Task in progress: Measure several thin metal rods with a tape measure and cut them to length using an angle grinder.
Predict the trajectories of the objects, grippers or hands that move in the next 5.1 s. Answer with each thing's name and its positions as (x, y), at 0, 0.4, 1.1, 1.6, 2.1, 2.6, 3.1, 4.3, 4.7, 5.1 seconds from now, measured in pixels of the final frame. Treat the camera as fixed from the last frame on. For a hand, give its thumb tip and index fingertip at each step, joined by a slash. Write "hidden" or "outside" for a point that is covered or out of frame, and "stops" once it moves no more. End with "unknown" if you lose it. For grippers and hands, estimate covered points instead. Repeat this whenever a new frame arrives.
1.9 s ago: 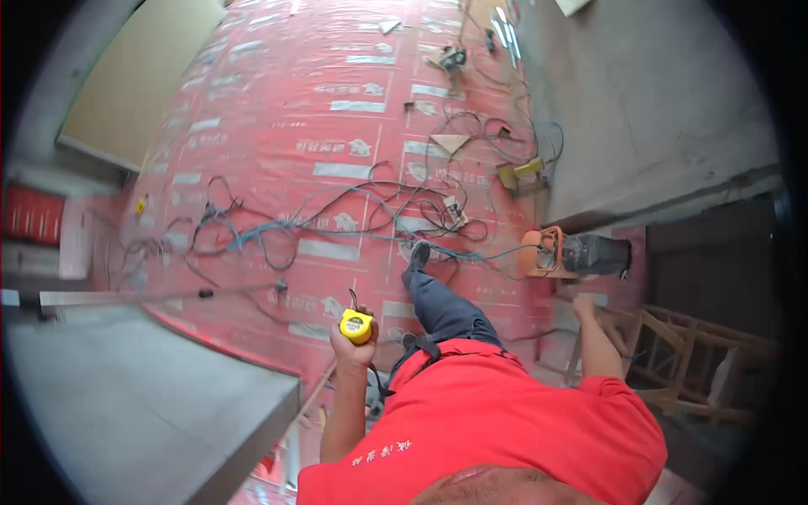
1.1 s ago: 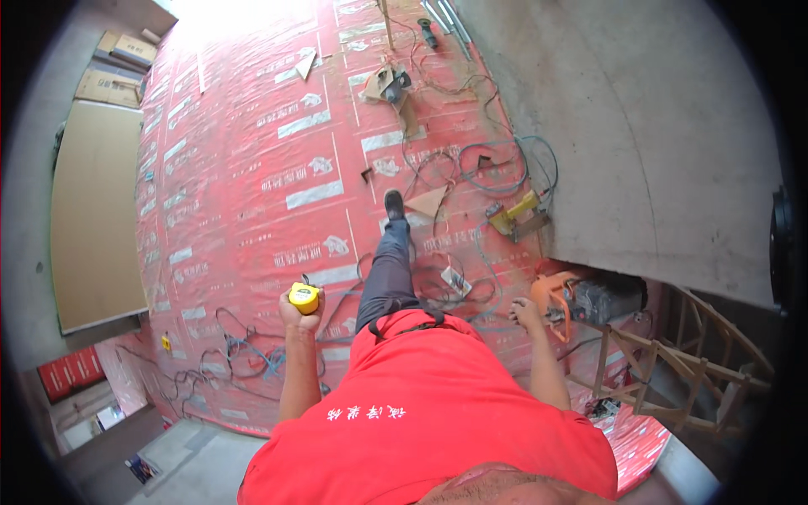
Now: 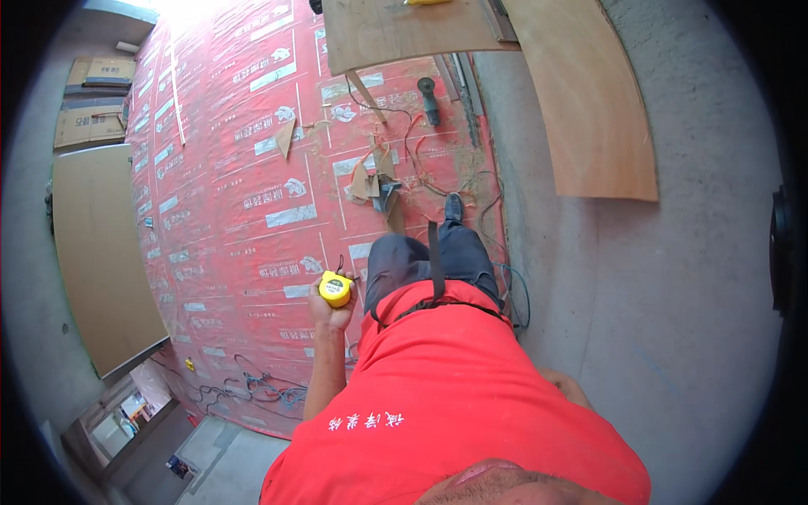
yellow tape measure: (335, 288) (338, 232) (373, 158) hidden hidden hidden hidden hidden hidden (286, 215)
left hand: (320, 278)/(334, 271) (324, 221)/(342, 215) (378, 145)/(384, 143) (491, 223)/(492, 218) (499, 222)/(499, 218) (497, 219)/(500, 215) (500, 237)/(503, 233) (505, 231)/(509, 228) (381, 111)/(383, 115) (272, 200)/(279, 204)
right hand: (519, 379)/(511, 384) (553, 289)/(555, 295) (540, 226)/(530, 232) (521, 238)/(520, 234) (529, 296)/(528, 296) (501, 283)/(501, 271) (495, 281)/(499, 269) (519, 300)/(518, 280) (531, 73)/(534, 71) (499, 9)/(500, 14)

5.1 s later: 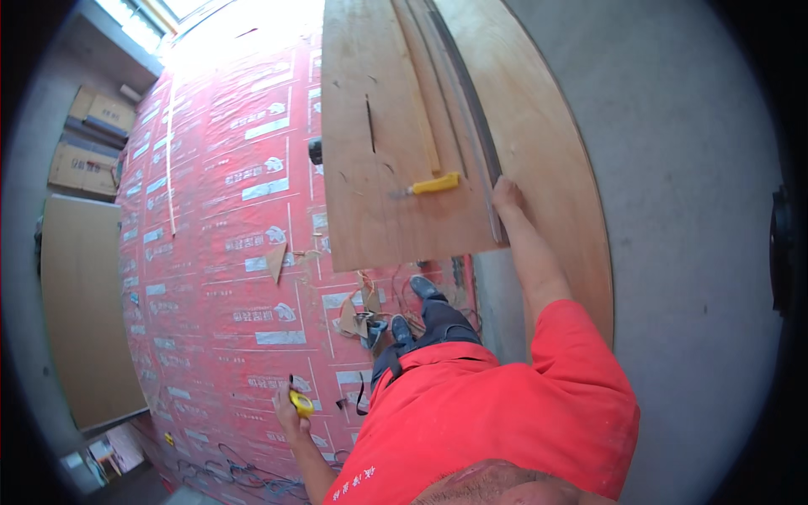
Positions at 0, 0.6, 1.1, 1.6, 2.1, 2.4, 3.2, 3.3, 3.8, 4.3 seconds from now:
yellow tape measure: (300, 403) (339, 390) (346, 398) (347, 410) (355, 415) (371, 420) (425, 232) (424, 233) (413, 242) (413, 242)
bundle of thin metal rods: (470, 95) (467, 90) (474, 103) (466, 88) (444, 67) (441, 81) (411, 104) (410, 117) (390, 152) (356, 210)
left hand: (285, 385)/(291, 387) (317, 379)/(323, 377) (324, 388)/(330, 385) (323, 402)/(328, 400) (329, 408)/(336, 405) (346, 415)/(351, 413) (438, 237)/(418, 217) (440, 243)/(424, 220) (396, 275)/(408, 282) (375, 355)/(386, 357)
right hand: (499, 183)/(500, 186) (499, 177)/(500, 180) (499, 177)/(502, 182) (482, 154)/(484, 161) (463, 136)/(466, 143) (460, 143)/(464, 144) (420, 150)/(415, 152) (419, 163)/(413, 165) (401, 216)/(391, 219) (362, 233)/(358, 236)

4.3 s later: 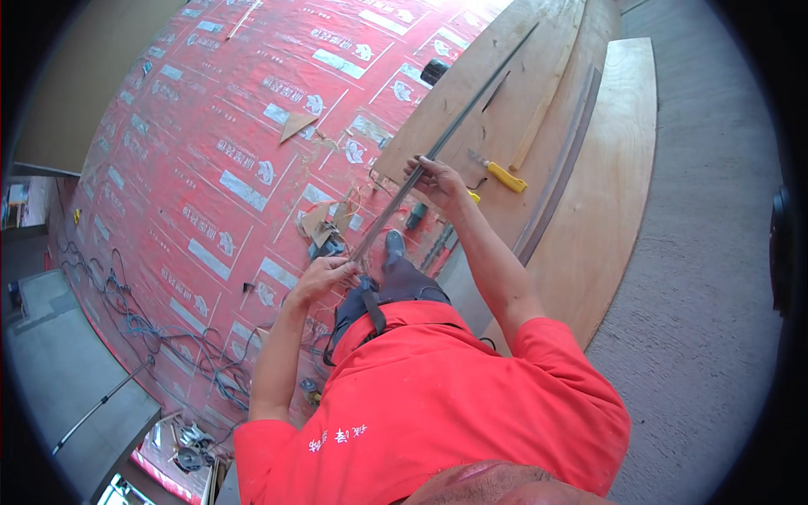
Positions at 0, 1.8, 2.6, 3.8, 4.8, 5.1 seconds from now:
bundle of thin metal rods: (444, 136) (411, 151) (421, 137) stops
left hand: (354, 264)/(358, 274) (335, 256)/(332, 258) (326, 259)/(327, 255) (333, 264)/(335, 267) (329, 260)/(334, 261) (330, 258)/(334, 259)
right hand: (425, 158)/(417, 157) (425, 140)/(424, 147) (422, 141)/(424, 148) stops

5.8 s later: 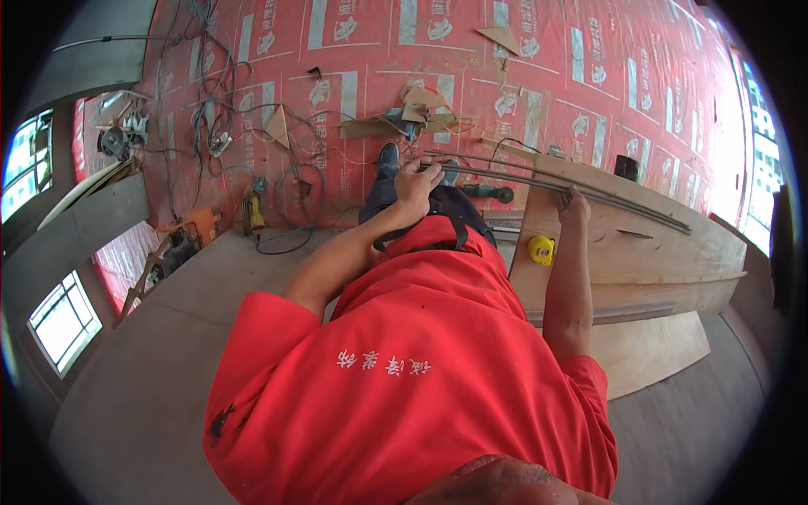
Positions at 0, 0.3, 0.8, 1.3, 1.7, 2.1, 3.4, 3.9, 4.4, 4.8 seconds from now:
bundle of thin metal rods: (566, 184) (563, 183) (565, 182) (565, 181) (564, 182) (577, 183) (602, 211) stops
dark green angle grinder: (489, 192) (489, 192) (489, 192) (489, 192) (489, 192) (489, 192) (489, 192) (493, 194) (463, 193) (425, 240)
left hand: (436, 165)/(433, 163) (437, 163)/(437, 162) (438, 159)/(440, 160) (437, 152)/(438, 151) (435, 151)/(437, 149) (431, 150)/(433, 150) (372, 170)/(375, 163) (391, 156)/(396, 151) (375, 152)/(379, 146) (338, 118)/(342, 116)
right hand: (572, 184)/(569, 184) (572, 184)/(570, 186) (573, 182)/(571, 185) (572, 180)/(571, 185) (573, 183)/(569, 188) (571, 188)/(567, 189) (445, 196)/(445, 200) (472, 182)/(477, 199) (449, 185)/(446, 184) (388, 211)/(388, 212)

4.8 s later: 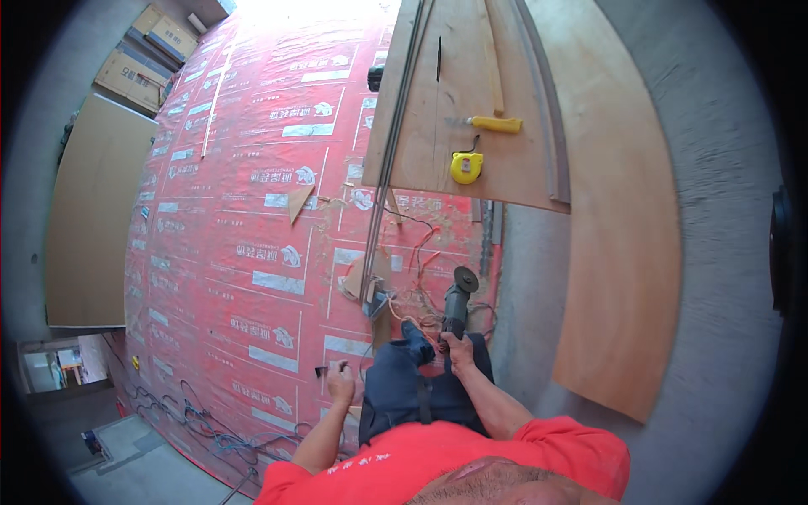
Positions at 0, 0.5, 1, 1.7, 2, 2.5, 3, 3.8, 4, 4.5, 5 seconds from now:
bundle of thin metal rods: (399, 107) (399, 107) (399, 107) (399, 107) (374, 149) (383, 150) (391, 150) (392, 149) (393, 146) (394, 157) (393, 170)
dark green angle grinder: (458, 306) (509, 221) (522, 82) (517, 87) (490, 95) stops
left hand: (346, 367)/(346, 363) (327, 373)/(326, 366) (322, 374)/(318, 371) (351, 337)/(348, 335) (370, 304)/(369, 302) (372, 288)/(375, 283) (372, 285)/(374, 283) (373, 287)/(373, 284) (370, 289)/(373, 284) (365, 333)/(365, 328) (359, 350)/(366, 343)
right hand: (444, 333)/(447, 332) (513, 257)/(517, 251) (526, 131)/(531, 135) (534, 138)/(553, 133) (473, 134)/(478, 125) (433, 173)/(419, 155) (378, 244)/(380, 239) (378, 245)/(380, 240) (378, 247)/(379, 242) (393, 178)/(377, 165) (469, 185)/(449, 156)

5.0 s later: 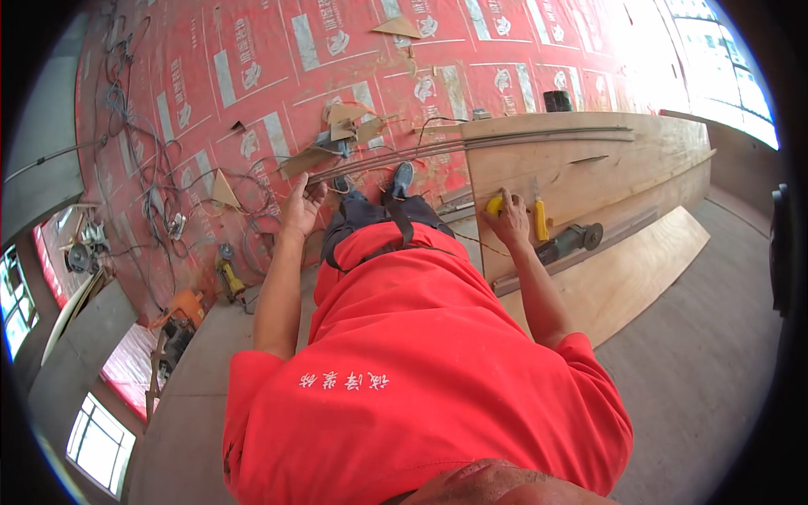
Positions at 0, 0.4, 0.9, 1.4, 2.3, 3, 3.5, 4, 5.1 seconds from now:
yellow tape measure: (499, 205) (461, 185) (457, 188) (519, 146) (508, 140) (524, 141) (523, 142) (519, 141) (469, 186)
bundle of thin metal rods: (480, 141) (474, 143) (474, 143) (474, 143) (489, 140) (500, 140) (496, 140) (496, 140) (525, 137)
left hand: (302, 177)/(310, 177) (380, 178)/(389, 179) (351, 192)/(351, 185) (307, 181)/(304, 175) (310, 178)/(311, 175) (332, 170)/(333, 168) (408, 151)/(397, 151) (397, 156)/(391, 154) (402, 168)/(386, 160)
right hand: (486, 212)/(506, 187) (470, 179)/(474, 180) (452, 196)/(443, 182) (504, 147)/(515, 148) (494, 144)/(501, 132) (512, 142)/(518, 132) (510, 142)/(516, 132) (507, 144)/(513, 133) (460, 193)/(463, 171)

